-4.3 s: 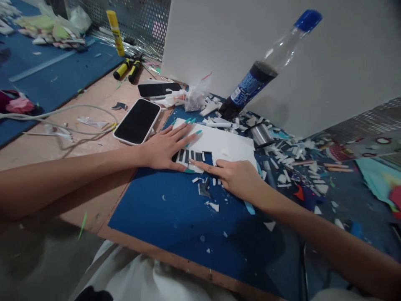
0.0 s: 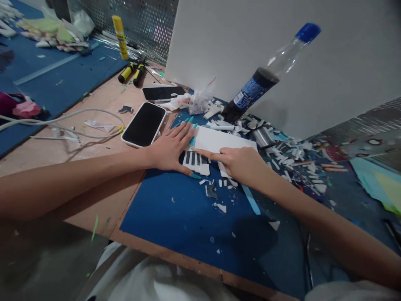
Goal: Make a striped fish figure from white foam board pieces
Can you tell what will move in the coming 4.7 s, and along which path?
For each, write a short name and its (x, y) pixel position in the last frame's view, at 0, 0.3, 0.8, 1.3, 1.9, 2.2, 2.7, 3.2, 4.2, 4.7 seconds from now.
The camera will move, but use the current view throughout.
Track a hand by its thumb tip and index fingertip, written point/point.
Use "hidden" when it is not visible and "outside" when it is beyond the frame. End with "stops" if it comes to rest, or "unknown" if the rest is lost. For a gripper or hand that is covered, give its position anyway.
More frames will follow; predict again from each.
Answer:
right hand: (225, 157)/(198, 146) (226, 157)/(199, 147) (224, 156)/(194, 146) (224, 156)/(194, 145) (227, 154)/(196, 147) (228, 154)/(196, 145) (231, 169)/(201, 158) (229, 170)/(197, 160) (225, 167)/(193, 158) (225, 167)/(194, 160)

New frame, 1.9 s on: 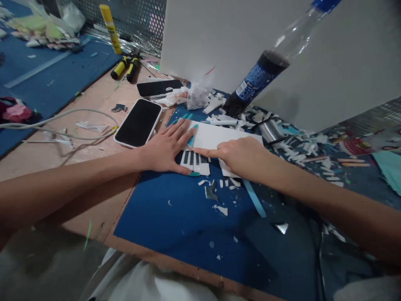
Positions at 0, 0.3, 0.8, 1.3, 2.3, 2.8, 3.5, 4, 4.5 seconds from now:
right hand: (228, 152)/(194, 145) (229, 152)/(195, 143) (233, 168)/(199, 157) (230, 170)/(196, 159) (226, 166)/(191, 157) (227, 166)/(192, 159) stops

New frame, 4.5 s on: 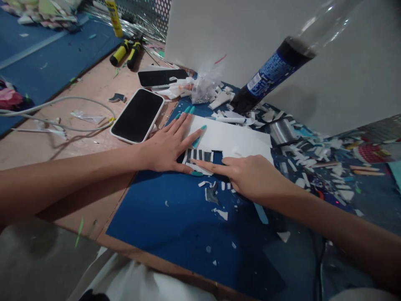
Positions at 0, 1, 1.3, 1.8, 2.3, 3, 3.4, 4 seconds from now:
right hand: (230, 169)/(195, 159) (232, 167)/(197, 157) (232, 169)/(197, 158) (231, 168)/(197, 159) (239, 167)/(201, 158) (232, 167)/(196, 158) stops

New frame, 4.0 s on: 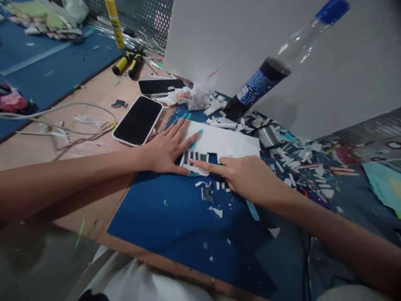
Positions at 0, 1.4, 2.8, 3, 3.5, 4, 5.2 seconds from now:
thin green craft knife: hidden hidden hidden (222, 170) (280, 171) (285, 180) (274, 171)
right hand: (227, 169)/(194, 160) (230, 169)/(197, 160) (232, 170)/(195, 161) (242, 167)/(204, 154) (271, 182)/(267, 150) (267, 178)/(265, 159) (268, 170)/(274, 160)

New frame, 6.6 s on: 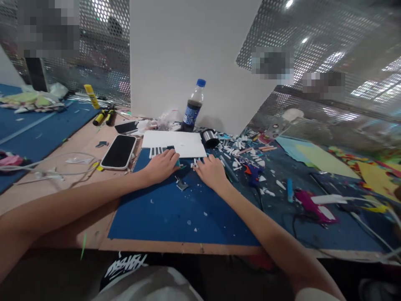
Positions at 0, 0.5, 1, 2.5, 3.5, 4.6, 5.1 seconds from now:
spool of shiny dark tape: (210, 139) (210, 139) (210, 139) (201, 115) (215, 125) (212, 135) (210, 138)
left hand: (178, 166)/(176, 160) (172, 175)/(166, 180) (172, 175)/(163, 176) (202, 143)/(200, 125) (184, 106)/(176, 114) (181, 136)/(179, 139) (178, 131)/(177, 135)
right hand: (194, 167)/(199, 167) (199, 161)/(210, 161) (202, 158)/(206, 157) (203, 112)/(197, 117) (211, 125)/(221, 132) (216, 120)/(211, 130) (204, 136)/(212, 139)

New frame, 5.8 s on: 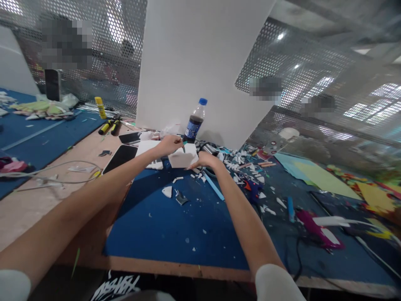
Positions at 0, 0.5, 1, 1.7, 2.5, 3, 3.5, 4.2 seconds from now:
white foam board with striped cutout: (177, 156) (182, 152) (161, 155) stops
scissors with light blue handles: (211, 170) (211, 170) (211, 170) (213, 166) (202, 180) (194, 172) (194, 171) (211, 168)
left hand: (183, 144)/(182, 149) (185, 142)/(184, 147) (177, 146)/(177, 151) (174, 152)/(174, 156) (168, 146)/(171, 150) (168, 148)/(170, 151) (169, 148)/(166, 152) (170, 151)/(168, 154)
right hand: (188, 170)/(192, 163) (194, 156)/(192, 157) (211, 162)/(217, 158) (220, 172)/(219, 169) (212, 174)/(205, 190) (198, 162)/(195, 178) (194, 163)/(197, 176) (214, 169)/(217, 167)

